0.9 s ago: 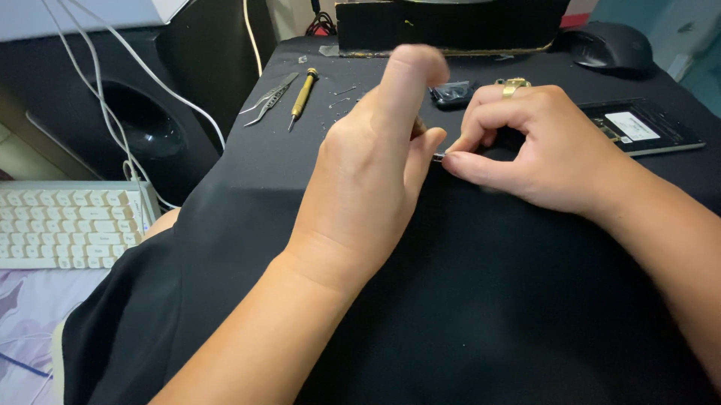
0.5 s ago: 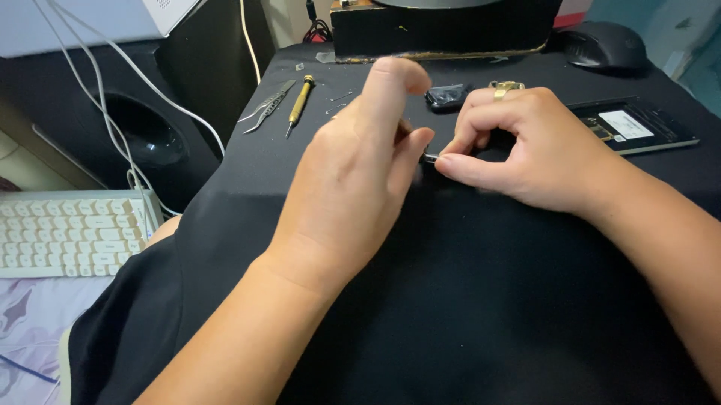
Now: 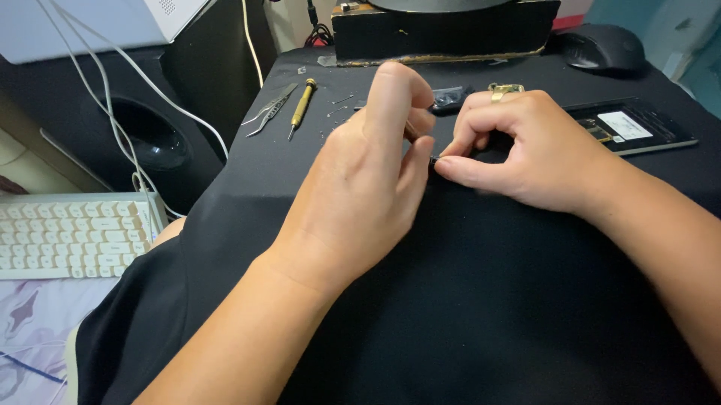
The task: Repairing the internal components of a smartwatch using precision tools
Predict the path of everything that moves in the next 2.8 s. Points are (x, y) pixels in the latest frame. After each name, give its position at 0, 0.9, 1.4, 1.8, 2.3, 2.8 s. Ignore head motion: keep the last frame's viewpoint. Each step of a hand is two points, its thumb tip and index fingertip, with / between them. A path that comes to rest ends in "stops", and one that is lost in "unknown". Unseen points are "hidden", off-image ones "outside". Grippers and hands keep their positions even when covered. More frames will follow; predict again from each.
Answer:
brass precision screwdriver with red band: (409, 134) (413, 132) (406, 129) (397, 129) (389, 127) (372, 113)
left hand: (412, 144)/(421, 115) (411, 149)/(443, 80) (410, 152)/(434, 71) (409, 155)/(418, 69) (412, 143)/(397, 59) (397, 115)/(349, 53)

